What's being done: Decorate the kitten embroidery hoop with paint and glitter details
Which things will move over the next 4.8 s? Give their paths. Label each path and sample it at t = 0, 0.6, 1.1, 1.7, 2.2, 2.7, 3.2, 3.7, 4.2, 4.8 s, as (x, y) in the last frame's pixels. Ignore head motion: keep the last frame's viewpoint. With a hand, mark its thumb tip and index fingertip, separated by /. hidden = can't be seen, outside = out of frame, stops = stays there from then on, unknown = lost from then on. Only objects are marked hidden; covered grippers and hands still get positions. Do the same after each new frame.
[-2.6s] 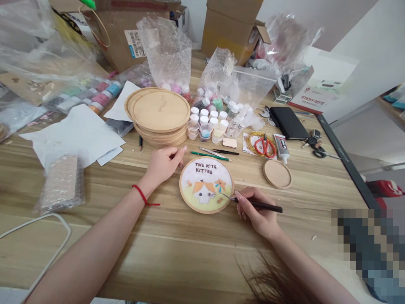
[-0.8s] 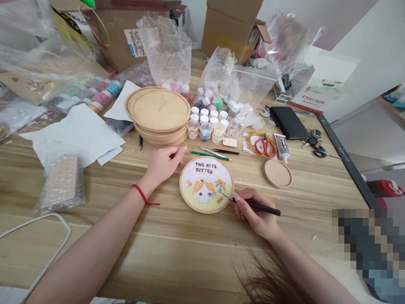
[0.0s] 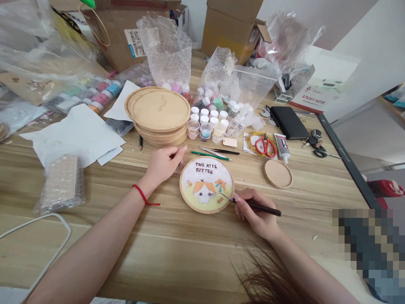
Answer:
dark-handled palette knife: (248, 203) (248, 203) (246, 203) (246, 204) (247, 204) (247, 203) (252, 206) (248, 225) (230, 228) (230, 231)
right hand: (237, 201)/(237, 207) (237, 202)/(237, 207) (235, 202)/(236, 206) (236, 202)/(235, 205) (236, 201)/(237, 205) (237, 201)/(236, 204) (241, 202)/(237, 201) (239, 220)/(233, 215) (221, 222)/(215, 216) (222, 223)/(216, 220)

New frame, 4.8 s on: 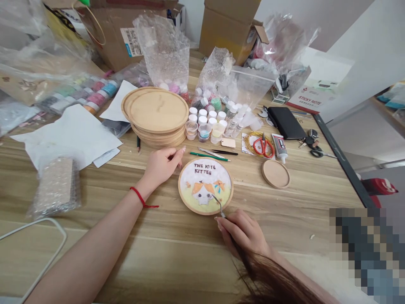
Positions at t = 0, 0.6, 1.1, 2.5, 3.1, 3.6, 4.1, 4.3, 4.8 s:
dark-handled palette knife: (230, 232) (230, 232) (230, 232) (227, 232) (227, 232) (237, 221) (249, 201) (246, 201) (245, 202)
right hand: (221, 224)/(215, 221) (220, 223)/(216, 221) (219, 224)/(215, 221) (217, 224)/(213, 221) (217, 224)/(213, 221) (230, 219)/(224, 207) (239, 200)/(236, 197) (236, 199)/(233, 201) (236, 200)/(233, 201)

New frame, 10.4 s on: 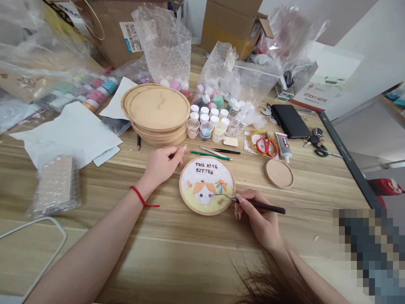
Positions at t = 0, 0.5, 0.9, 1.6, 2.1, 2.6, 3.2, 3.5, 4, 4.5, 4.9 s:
dark-handled palette knife: (251, 203) (249, 203) (249, 203) (248, 203) (257, 194) (265, 191) (244, 192) (247, 194) (243, 191) stops
left hand: (186, 150)/(181, 166) (186, 149)/(181, 166) (187, 150)/(181, 166) (186, 149)/(181, 166) (185, 149)/(181, 165) (188, 165)/(186, 148) (197, 221)/(189, 159) (199, 221)/(188, 157) (197, 217)/(190, 159) (197, 217)/(191, 160) (198, 218)/(193, 160)
right hand: (240, 200)/(237, 203) (239, 201)/(235, 204) (239, 201)/(235, 203) (237, 202)/(234, 203) (253, 190)/(247, 192) (260, 190)/(253, 184) (218, 216)/(233, 190) (219, 215)/(236, 192) (217, 216)/(232, 191) stops

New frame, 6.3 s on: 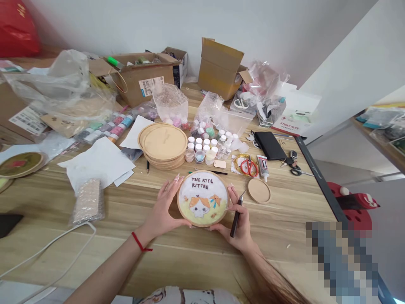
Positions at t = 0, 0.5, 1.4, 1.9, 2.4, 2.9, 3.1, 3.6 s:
round wooden kitten picture hoop: (203, 198) (203, 200) (201, 197) (205, 183) (211, 193) (207, 197) stops
dark-handled palette knife: (238, 211) (239, 209) (234, 207) (244, 194) (246, 198) (243, 199) (237, 199) (238, 198)
left hand: (193, 227)/(180, 180) (191, 229)/(179, 176) (168, 195)/(177, 172) (173, 163)/(187, 158) (191, 178)/(199, 176) (187, 179)/(193, 177) stops
right hand: (211, 226)/(228, 211) (209, 228)/(229, 208) (210, 225)/(226, 204) (236, 190)/(237, 188) (240, 193)/(240, 190) (236, 197)/(236, 192) (231, 199)/(229, 193) (231, 197)/(231, 193)

